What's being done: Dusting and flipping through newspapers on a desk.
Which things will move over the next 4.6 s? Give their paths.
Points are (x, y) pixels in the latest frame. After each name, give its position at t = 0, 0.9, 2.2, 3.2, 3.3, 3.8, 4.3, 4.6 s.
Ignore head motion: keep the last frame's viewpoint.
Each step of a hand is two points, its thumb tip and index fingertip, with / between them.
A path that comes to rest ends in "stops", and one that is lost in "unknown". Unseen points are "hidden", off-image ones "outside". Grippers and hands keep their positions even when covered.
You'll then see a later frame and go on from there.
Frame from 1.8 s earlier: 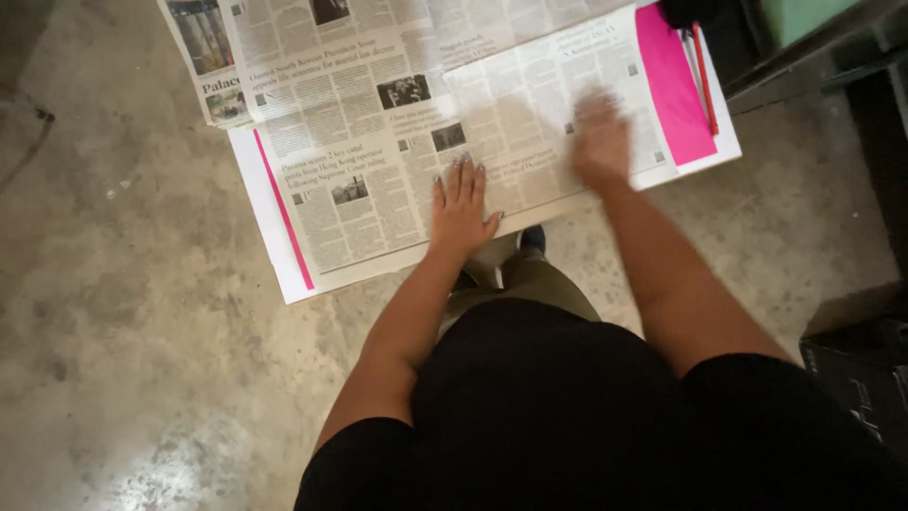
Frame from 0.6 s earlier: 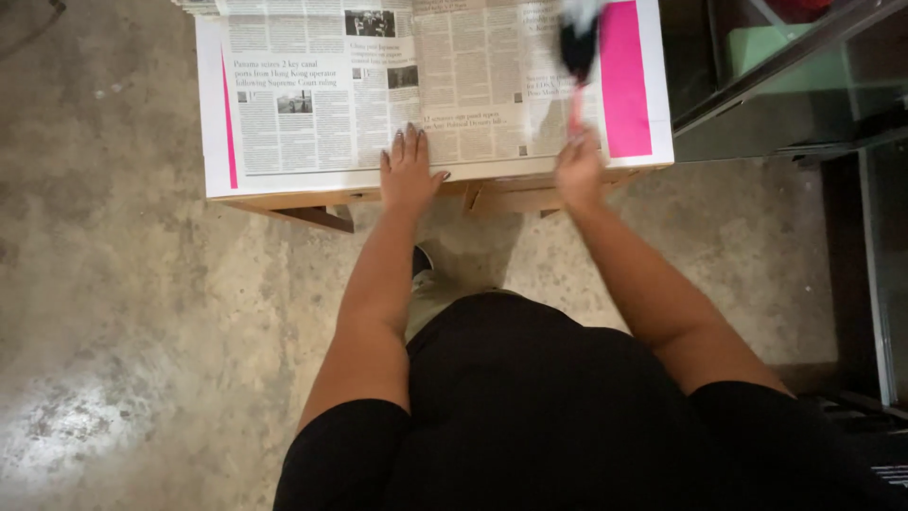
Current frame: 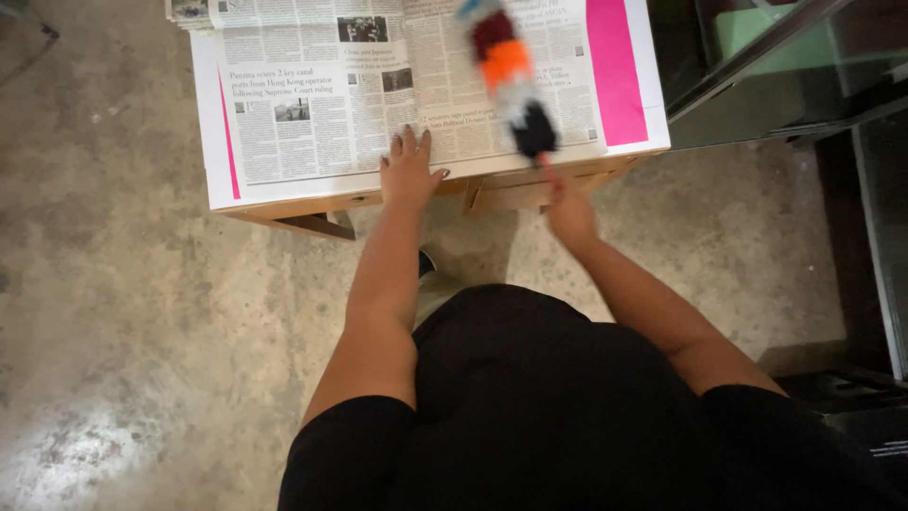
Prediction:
multicolored duster with red handle: (525, 116) (567, 96) outside (416, 51) (394, 67) (239, 134) (312, 116) (216, 84)
left hand: (445, 172)/(424, 132) (435, 170)/(419, 132) (425, 57)/(409, 15) (445, 135)/(451, 135) (415, 140)/(419, 143) (278, 194)/(276, 208) (319, 195)/(320, 203) (270, 160)/(252, 156)
right hand: (556, 193)/(553, 191) (587, 185)/(592, 182) (488, 44)/(495, 29) (439, 149)/(446, 128) (453, 153)/(451, 135) (492, 128)/(496, 106) (493, 131)/(494, 105) (496, 127)/(500, 112)

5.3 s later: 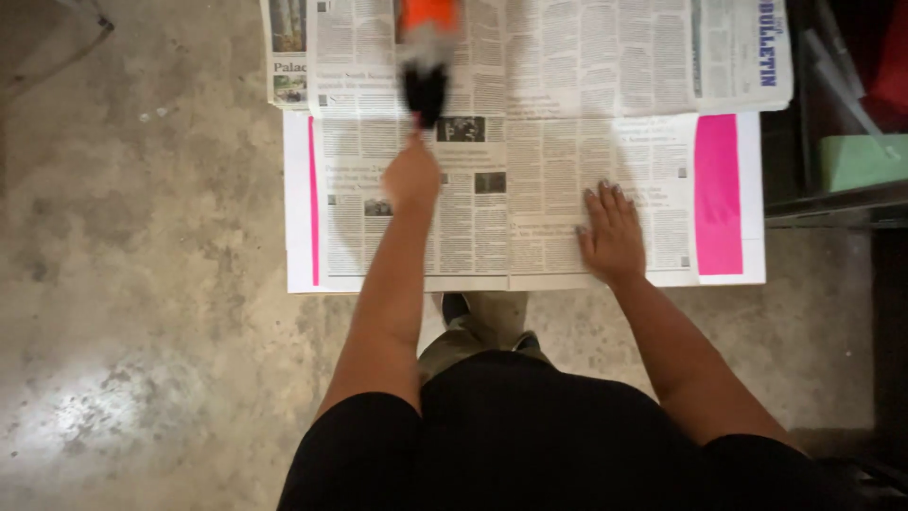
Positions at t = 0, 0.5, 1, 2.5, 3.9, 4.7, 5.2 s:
multicolored duster with red handle: (424, 81) (443, 85) (374, 85) (735, 102) (759, 116) stops
left hand: (420, 159)/(409, 141) (427, 154)/(417, 141) (386, 161)/(383, 152) (631, 265)/(630, 259) (638, 126)/(627, 130) (357, 119)/(350, 120) (362, 113)/(340, 82)
right hand: (581, 230)/(588, 193) (578, 227)/(587, 193) (579, 225)/(588, 190) (742, 218)/(758, 207) (671, 140)/(663, 135) (536, 167)/(539, 126) (509, 170)/(521, 121)

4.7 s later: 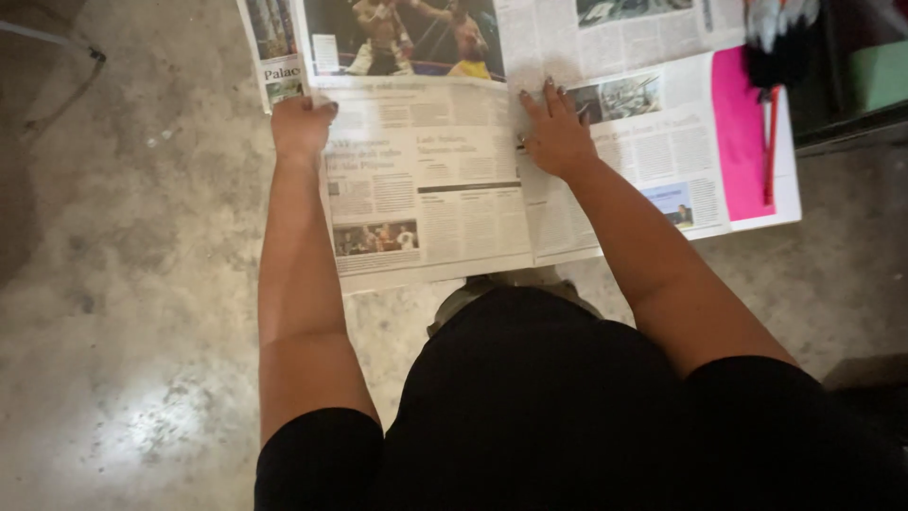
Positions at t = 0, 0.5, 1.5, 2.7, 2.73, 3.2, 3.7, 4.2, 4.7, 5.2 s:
multicolored duster with red handle: (777, 50) (777, 50) (777, 50) (779, 34) (777, 37) (782, 67) (572, 183) (732, 163) (570, 175) (724, 117)
left hand: (332, 111)/(325, 113) (336, 104)/(307, 74) outside (566, 258)/(563, 211) (563, 259)/(562, 212) (570, 255)/(558, 217) (561, 260)/(549, 218) (559, 250)/(551, 214) (537, 229)/(527, 191) (535, 210)/(543, 155)
right hand: (527, 138)/(525, 93) (498, 145)/(505, 90) (500, 143)/(507, 93) (750, 160)/(753, 135) (750, 160)/(749, 143) (762, 176)/(758, 175) (624, 269)/(619, 260) (731, 259)/(727, 247) (609, 261)/(609, 253) (704, 208)/(711, 199)

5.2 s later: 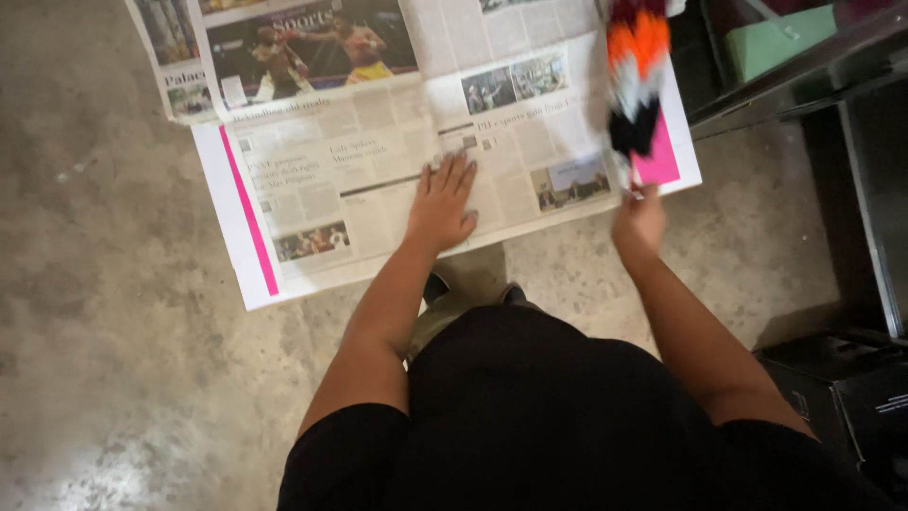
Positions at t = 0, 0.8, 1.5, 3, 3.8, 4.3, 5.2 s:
multicolored duster with red handle: (633, 116) (526, 17) (603, 51) (430, 224) (404, 111) (290, 100) (328, 91)
left hand: (472, 217)/(472, 165) (475, 220)/(466, 169) (473, 220)/(466, 173) (421, 280)/(411, 270) (411, 186)/(390, 163) (315, 170)/(297, 151) (363, 163)/(349, 149)
right hand: (626, 199)/(631, 189) (549, 103)/(556, 93) (603, 136)/(605, 133) (530, 194)/(540, 169) (514, 181)/(523, 167) (510, 192)/(519, 143) (509, 185)/(517, 144)

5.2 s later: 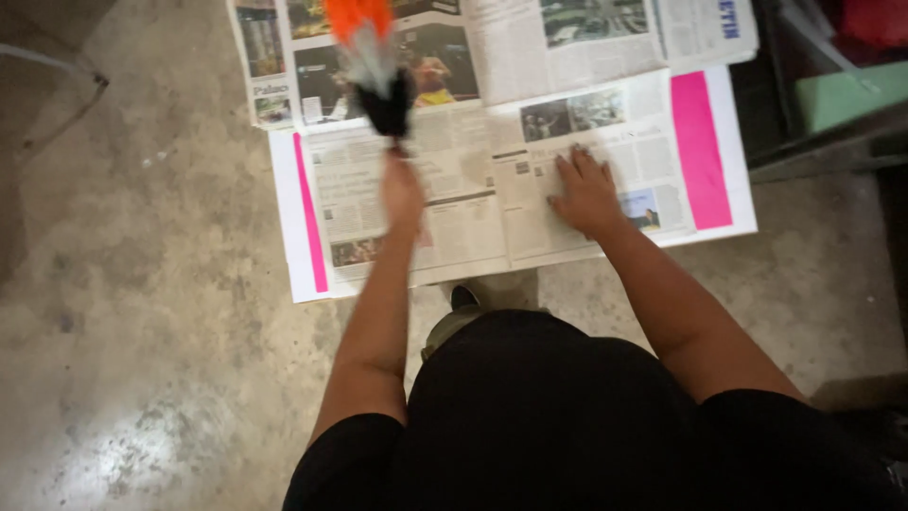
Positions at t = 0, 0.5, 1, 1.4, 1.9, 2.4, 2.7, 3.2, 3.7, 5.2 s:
multicolored duster with red handle: (382, 92) (627, 158) (734, 97) (725, 101) stops
open broadsheet newspaper: (484, 105) (484, 105) (484, 105) (477, 102) (493, 105) (488, 105) (493, 107) (504, 110) (503, 110) (480, 121)
left hand: (406, 164)/(394, 150) (597, 250)/(591, 229) (587, 254)/(587, 237) (588, 249)/(581, 245) (604, 259)/(601, 240) (594, 248)/(596, 232) (602, 240)/(601, 227) (617, 77)/(610, 61) (358, 107)/(352, 113) (502, 144)/(490, 103)
right hand: (547, 199)/(559, 159) (629, 239)/(627, 225) (724, 190)/(736, 160) (673, 189)/(683, 188) (688, 198)/(688, 191) (691, 190)/(692, 188) (685, 191)/(687, 187) (593, 186)/(590, 189) (561, 154)/(562, 126) (479, 223)/(484, 182)

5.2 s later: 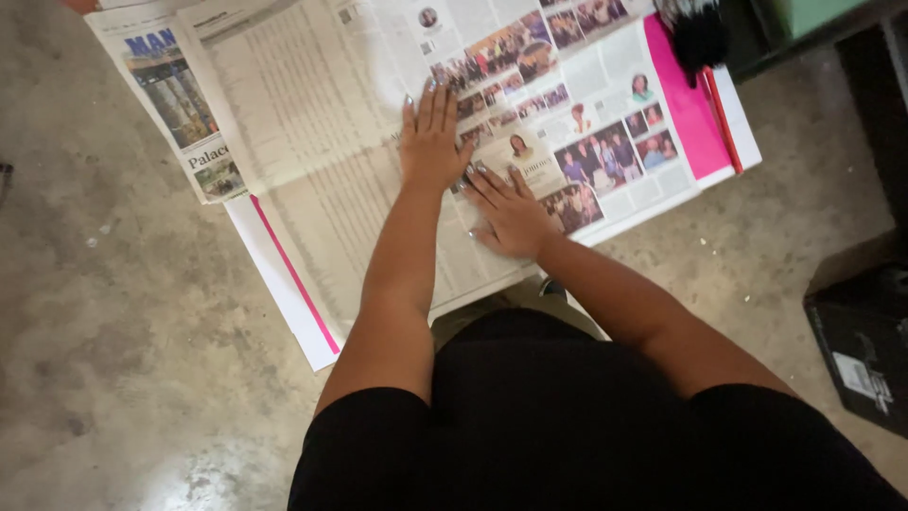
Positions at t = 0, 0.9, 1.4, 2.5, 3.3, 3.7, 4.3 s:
multicolored duster with red handle: (695, 34) (696, 30) (596, 151) (587, 201) (555, 210) (444, 242) (461, 250)
left hand: (472, 137)/(447, 94) (541, 259)/(525, 215) (544, 253)/(528, 228) (548, 272)/(529, 237) (559, 252)/(555, 242) (464, 293)/(459, 293) (473, 305)/(458, 303)
right hand: (472, 230)/(465, 184) (704, 121)/(707, 109) (627, 212)/(622, 208) (631, 252)/(623, 235) (591, 282)/(578, 267) (588, 250)/(580, 219) (589, 246)/(581, 216)

